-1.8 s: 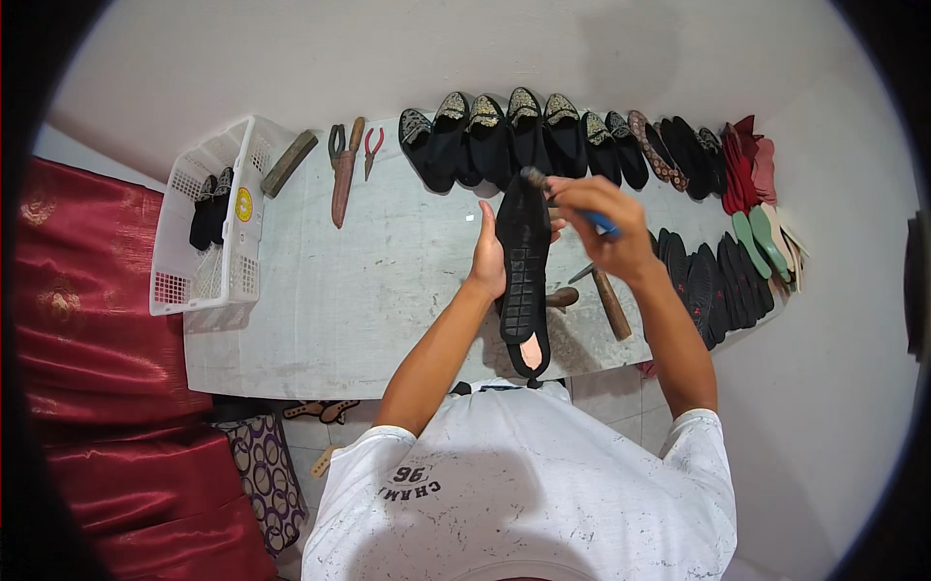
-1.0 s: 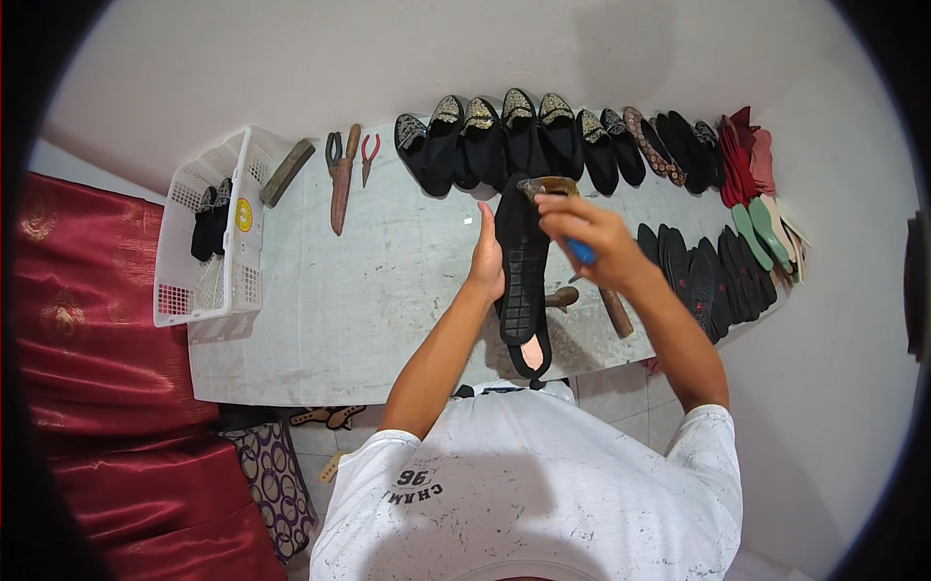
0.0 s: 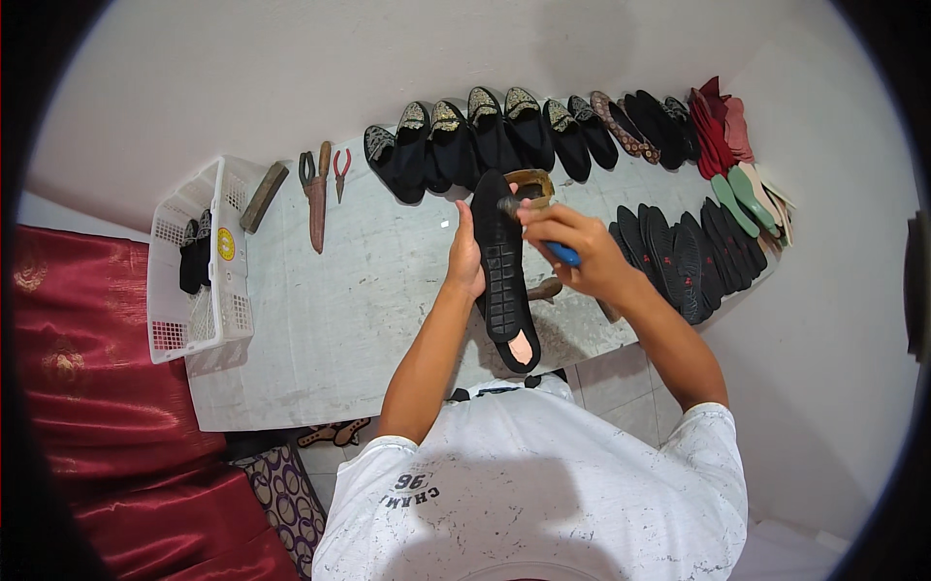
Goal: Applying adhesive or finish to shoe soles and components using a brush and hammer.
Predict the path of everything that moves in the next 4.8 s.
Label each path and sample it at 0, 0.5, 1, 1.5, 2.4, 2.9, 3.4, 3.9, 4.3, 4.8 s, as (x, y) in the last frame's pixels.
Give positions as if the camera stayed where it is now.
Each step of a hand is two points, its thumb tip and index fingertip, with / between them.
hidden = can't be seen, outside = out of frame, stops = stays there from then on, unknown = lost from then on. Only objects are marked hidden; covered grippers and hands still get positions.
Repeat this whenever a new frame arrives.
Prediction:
blue-handled glue brush: (547, 240) (539, 226) (549, 206) (567, 223) (555, 279) (541, 287) (540, 283) (559, 270) (554, 279) (545, 282)
right hand: (543, 252)/(531, 239) (528, 223)/(528, 213) (539, 204)/(536, 192) (557, 224)/(554, 214) (548, 278)/(546, 271) (535, 287)/(526, 279) (534, 279)/(527, 268) (549, 275)/(543, 263) (547, 280)/(544, 269) (535, 288)/(528, 276)

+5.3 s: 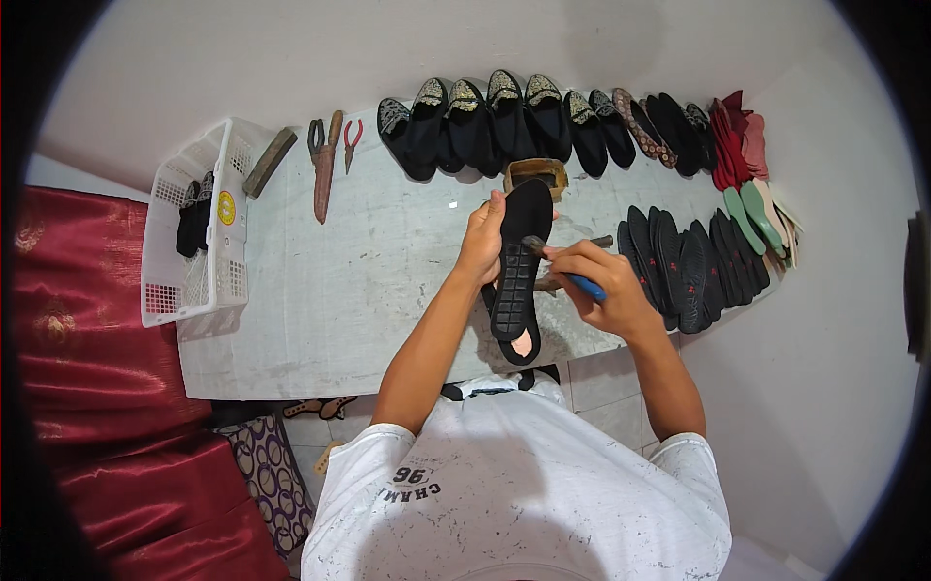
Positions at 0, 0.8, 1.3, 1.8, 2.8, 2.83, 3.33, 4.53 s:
blue-handled glue brush: (569, 273) (582, 200) (569, 214) (563, 208) (595, 168) (586, 180) (580, 179) (580, 229)
left hand: (490, 185)/(535, 191) (477, 181)/(528, 176) (478, 181)/(525, 173) (485, 183)/(532, 191) (483, 180)/(534, 181) (483, 181)/(534, 183) (482, 180)/(534, 180) (486, 187)/(526, 193)
right hand: (561, 278)/(556, 266) (568, 199)/(565, 189) (560, 219)/(556, 206) (554, 208)/(550, 196) (585, 165)/(581, 158) (577, 172)/(573, 165) (569, 180)/(568, 165) (572, 227)/(572, 217)

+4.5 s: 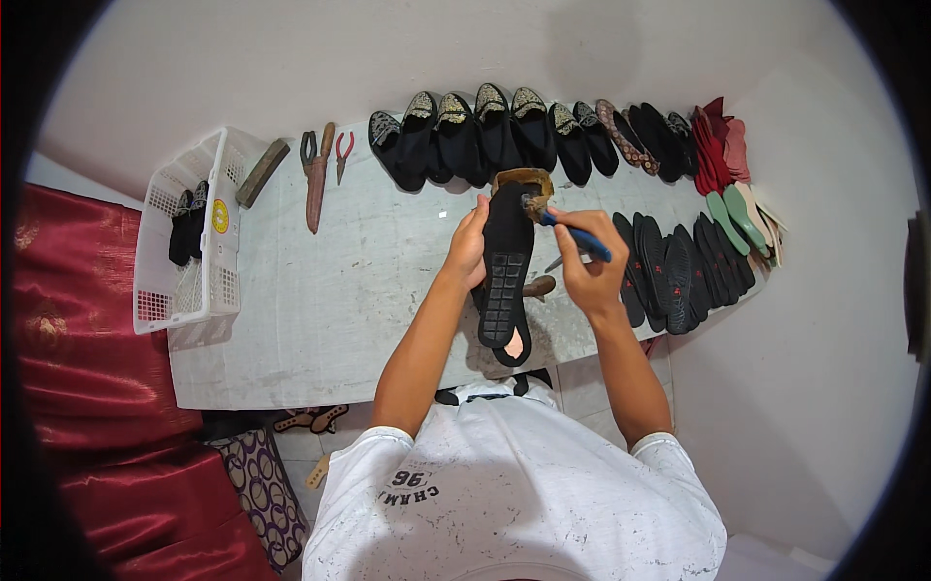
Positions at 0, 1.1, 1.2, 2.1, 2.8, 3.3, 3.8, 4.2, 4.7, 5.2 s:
blue-handled glue brush: (569, 231) (522, 275) (530, 277) (522, 308) (538, 281) (542, 280) (557, 292) (528, 285) (536, 272) (541, 253)
left hand: (478, 194)/(516, 201) (442, 192)/(523, 192) (443, 191)/(523, 192) (481, 192)/(522, 191) (480, 192)/(521, 190) (479, 191)/(520, 190) (479, 192)/(520, 191) (475, 193)/(514, 192) (478, 196)/(518, 192) (483, 197)/(518, 194)
right hand: (561, 230)/(561, 220) (519, 272)/(511, 256) (523, 279)/(515, 264) (526, 316)/(509, 300) (535, 304)/(519, 285) (531, 300)/(523, 284) (545, 302)/(539, 289) (527, 293)/(521, 273) (530, 271)/(528, 258) (534, 254)/(535, 240)

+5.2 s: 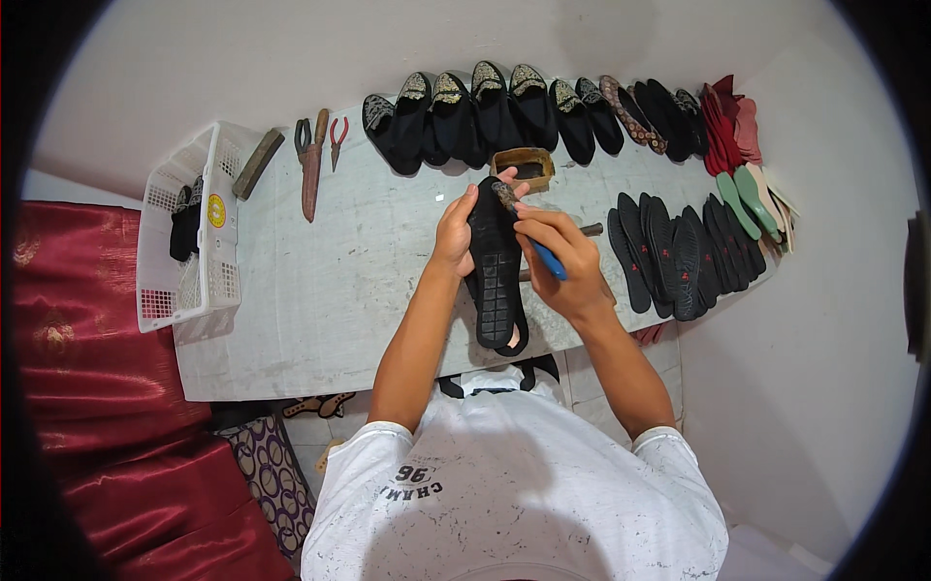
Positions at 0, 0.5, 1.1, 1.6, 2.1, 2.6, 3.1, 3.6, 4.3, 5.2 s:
blue-handled glue brush: (534, 241) (549, 233) (577, 243) (549, 241) (546, 228) (549, 227) (553, 233) (549, 299) (551, 340) (538, 285)
left hand: (474, 182)/(512, 177) (479, 183)/(517, 180) (477, 183)/(513, 179) (448, 178)/(514, 181) (439, 179)/(518, 177) (431, 181)/(522, 180) (434, 181)/(523, 178) (477, 178)/(521, 181) (471, 179)/(509, 180) (466, 174)/(502, 172)
right hand: (526, 242)/(526, 228) (540, 230)/(539, 218) (566, 243)/(564, 231) (535, 254)/(528, 238) (528, 243)/(523, 228) (538, 231)/(532, 220) (539, 245)/(533, 231) (543, 298)/(535, 292) (546, 336)/(539, 329) (535, 298)/(527, 284)

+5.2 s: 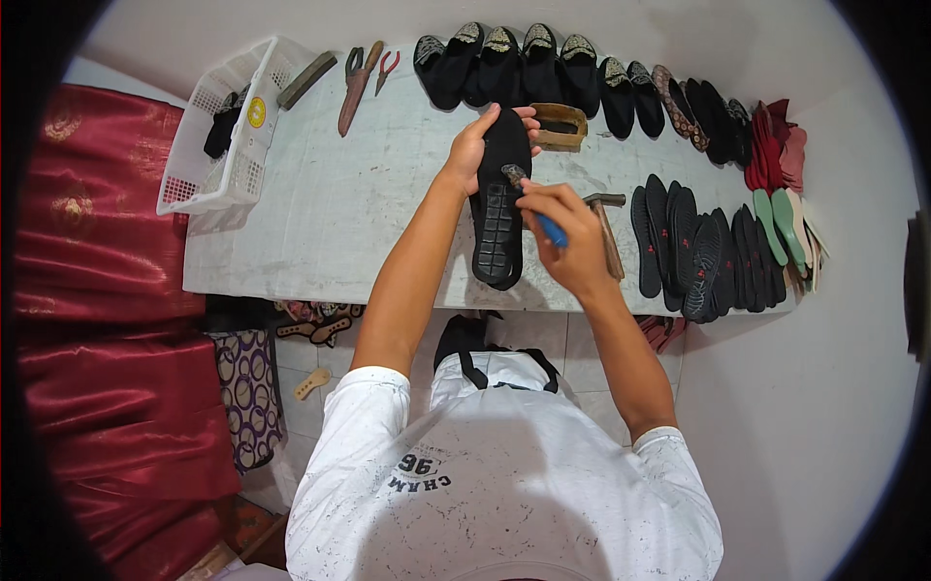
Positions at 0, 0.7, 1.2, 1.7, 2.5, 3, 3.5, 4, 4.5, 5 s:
blue-handled glue brush: (538, 212) (521, 262) (539, 252) (552, 254) (508, 273) (525, 255) (531, 252) (543, 269) (555, 267) (568, 221)
right hand: (533, 228)/(525, 206) (527, 264)/(518, 245) (539, 261)/(533, 244) (541, 263)/(540, 250) (502, 268)/(503, 261) (521, 245)/(521, 245) (531, 242)/(527, 247) (543, 266)/(543, 266) (573, 265)/(574, 264) (584, 232)/(583, 230)

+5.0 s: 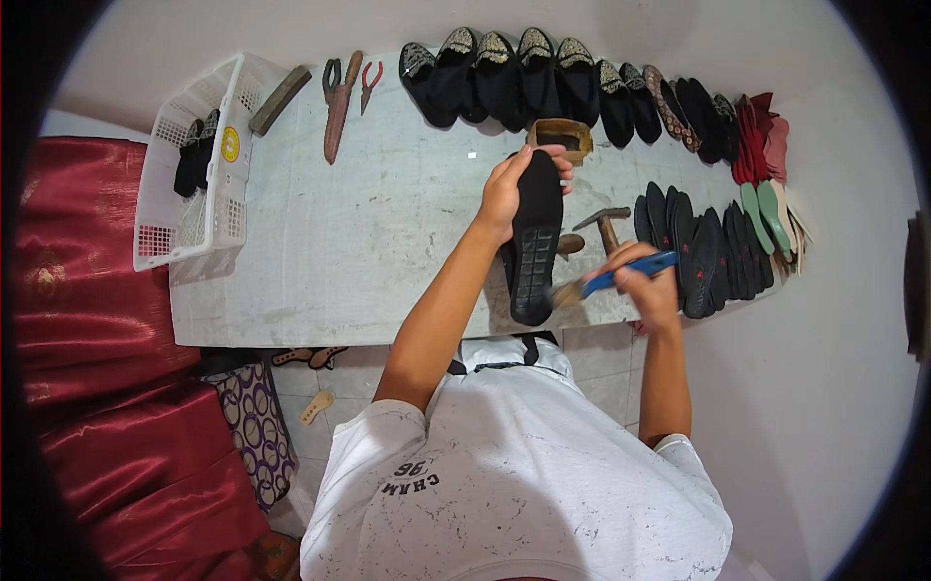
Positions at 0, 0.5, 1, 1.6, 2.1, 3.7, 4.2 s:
blue-handled glue brush: (614, 276) (616, 141) (585, 150) (601, 147) stops
black rubber sole: (535, 235) (526, 237) (527, 231) (561, 210) (574, 225) (522, 226) (521, 234)
black slingback shoe with pink insole: (515, 259) hidden hidden (544, 257) (525, 249) hidden hidden
left hand: (525, 144)/(560, 150) (501, 160)/(537, 163) (493, 159)/(529, 161) (533, 130)/(565, 128) (550, 100)/(587, 109) (526, 161)/(526, 144) (528, 153)/(530, 156)
right hand: (617, 274)/(614, 270) (618, 136)/(616, 137) (598, 149)/(602, 143) (608, 228)/(565, 224) (616, 265)/(563, 255) (515, 275)/(541, 253) (529, 285)/(541, 264)

